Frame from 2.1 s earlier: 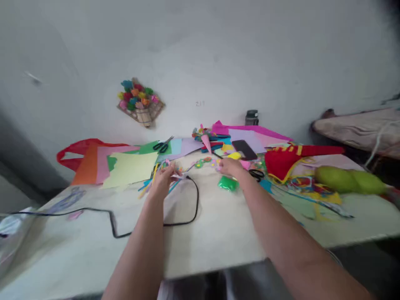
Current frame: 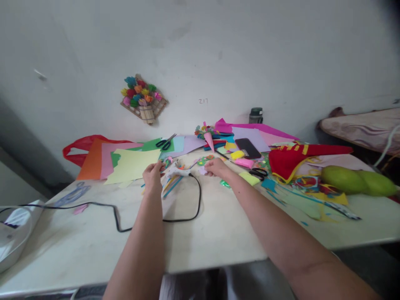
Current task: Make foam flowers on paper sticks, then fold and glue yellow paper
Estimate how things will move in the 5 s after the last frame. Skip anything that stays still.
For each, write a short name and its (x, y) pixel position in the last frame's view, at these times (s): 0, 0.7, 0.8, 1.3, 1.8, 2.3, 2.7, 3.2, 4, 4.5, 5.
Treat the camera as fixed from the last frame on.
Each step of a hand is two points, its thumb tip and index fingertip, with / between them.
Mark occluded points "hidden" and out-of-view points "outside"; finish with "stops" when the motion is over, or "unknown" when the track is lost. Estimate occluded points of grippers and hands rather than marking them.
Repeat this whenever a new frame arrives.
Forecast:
white hot glue gun: (179, 171) (178, 171) (177, 171) (176, 169) (175, 169) (183, 154) (190, 149) (190, 151) (182, 161) (179, 168) (181, 171)
yellow paper stick: hidden hidden hidden hidden hidden hidden hidden hidden (146, 145) (176, 153) (181, 157)
left hand: (162, 160)/(161, 165) (163, 161)/(162, 165) (163, 162)/(162, 165) (169, 175)/(168, 173) (163, 172)/(161, 169) (164, 174)/(164, 174) (170, 179)/(172, 178) (168, 172)/(168, 171) (144, 159)/(141, 155) (170, 160)/(168, 157) (175, 163)/(173, 160)
right hand: (205, 169)/(203, 170) (190, 174)/(192, 171) (189, 177)/(191, 173) (188, 169)/(187, 166) (181, 172)/(186, 169) (192, 159)/(196, 157) (202, 153)/(204, 153) (200, 155)/(203, 154) (189, 165)/(192, 164) (182, 170)/(186, 168) (183, 172)/(188, 170)

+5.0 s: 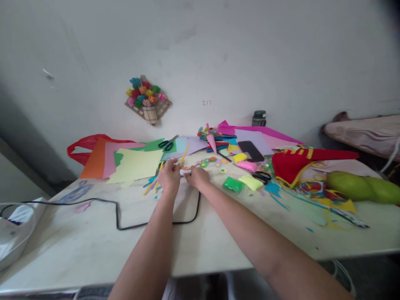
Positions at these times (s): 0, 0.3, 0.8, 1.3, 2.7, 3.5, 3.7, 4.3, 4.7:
yellow paper stick: (184, 158) (190, 163) (197, 168) (198, 171) (185, 197) (182, 192) stops
left hand: (178, 164)/(176, 161) (183, 167)/(183, 164) (193, 172)/(192, 169) (196, 174)/(194, 170) (196, 172)/(196, 176) (196, 172)/(191, 176) stops
right hand: (185, 173)/(190, 172) (196, 160)/(196, 165) (207, 155)/(207, 158) (208, 156)/(210, 159) (194, 162)/(196, 165) stops

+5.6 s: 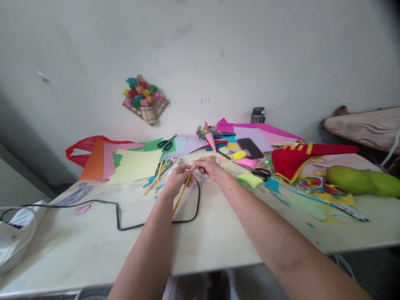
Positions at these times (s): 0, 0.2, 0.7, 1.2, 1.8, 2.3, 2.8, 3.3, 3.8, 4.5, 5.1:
white hot glue gun: hidden hidden (185, 170) (185, 170) (185, 170) (176, 169) (184, 155) (208, 143) (207, 154) (207, 156) (205, 157)
yellow paper stick: (182, 192) (182, 187) (178, 190) (178, 192) (172, 188) (165, 181) (159, 180) (168, 175) (180, 169) stops
left hand: (196, 169)/(193, 171) (193, 168)/(191, 170) (188, 167)/(187, 170) (189, 167)/(188, 169) (179, 163)/(179, 164) (162, 158)/(162, 157) (152, 159)/(153, 158) (171, 161)/(171, 157) (183, 167)/(183, 170) stops
right hand: (193, 162)/(197, 165) (194, 161)/(194, 163) (191, 165)/(185, 165) (192, 166)/(187, 167) (191, 165)/(187, 158) (184, 174)/(182, 170) (195, 163)/(188, 154) (206, 153)/(207, 149) (203, 166)/(205, 165) (204, 163)/(208, 167) (203, 164)/(210, 170)

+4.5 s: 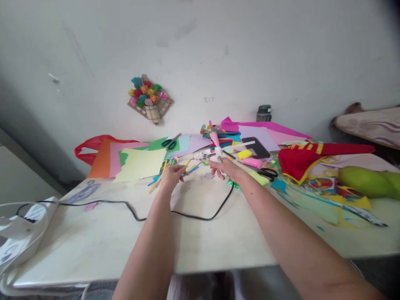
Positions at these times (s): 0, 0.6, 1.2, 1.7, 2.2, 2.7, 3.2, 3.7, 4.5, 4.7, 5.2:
white hot glue gun: (211, 155) (210, 156) (210, 156) (210, 156) (210, 155) (210, 156) (202, 161) (185, 164) (190, 171) stops
yellow paper stick: (184, 168) (184, 169) (184, 169) (184, 169) (184, 169) (183, 169) (170, 162) (170, 159) (186, 163) (189, 165) (190, 166)
left hand: (187, 167)/(187, 169) (187, 166)/(187, 169) (187, 167)/(187, 169) (187, 167)/(187, 169) (188, 167)/(187, 170) (187, 166)/(187, 168) (173, 159)/(174, 160) (172, 157)/(173, 158) (188, 163)/(189, 166) (191, 165)/(192, 168) (192, 166)/(193, 169)
right hand: (208, 162)/(212, 166) (207, 163)/(214, 170) (208, 163)/(216, 169) (208, 163)/(215, 168) (208, 163)/(215, 169) (207, 163)/(215, 169) (201, 167)/(203, 164) (193, 170)/(191, 165) (209, 173)/(207, 169) (209, 178)/(207, 172) (209, 179)/(206, 173)

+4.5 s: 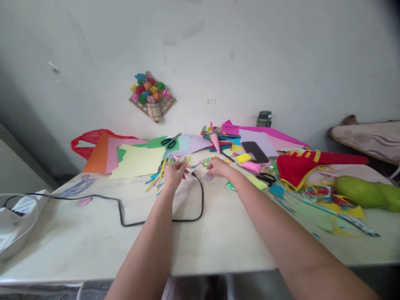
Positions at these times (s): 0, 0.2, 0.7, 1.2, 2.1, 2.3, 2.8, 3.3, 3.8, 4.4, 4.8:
yellow paper stick: (186, 163) (189, 165) (190, 166) (191, 166) (198, 166) (199, 167) stops
lilac foam flower: (208, 177) (208, 176) (207, 176) (209, 176) (211, 165) stops
left hand: (188, 163)/(188, 166) (191, 165)/(191, 169) (192, 166)/(192, 170) (193, 166)/(193, 170) (200, 169)/(200, 167) (201, 170)/(201, 167) stops
right hand: (208, 174)/(206, 171) (208, 180)/(206, 173) (208, 181)/(205, 175) (211, 181)/(206, 177) (211, 163)/(212, 165) (212, 162)/(212, 163) (211, 161)/(211, 163) (211, 162)/(211, 164) (210, 159)/(209, 164) stops

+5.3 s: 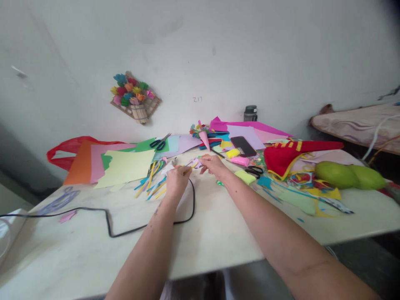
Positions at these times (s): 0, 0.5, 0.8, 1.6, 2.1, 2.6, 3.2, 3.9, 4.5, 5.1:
yellow paper stick: (191, 168) (191, 169) (189, 165) (185, 164) (187, 165) (184, 165) (185, 166) (182, 168) stops
lilac foam flower: (196, 163) (196, 164) (193, 160) (191, 156) (192, 158) (189, 156) (191, 158) (187, 160) (187, 162) (185, 164)
right hand: (198, 160)/(196, 164) (198, 160)/(197, 165) (202, 153)/(198, 160) (202, 157)/(198, 152) (191, 164)/(192, 164) (202, 156)/(202, 155) (199, 157)/(201, 159) (207, 154)/(205, 157) (197, 164)/(187, 157) (195, 166)/(185, 159)

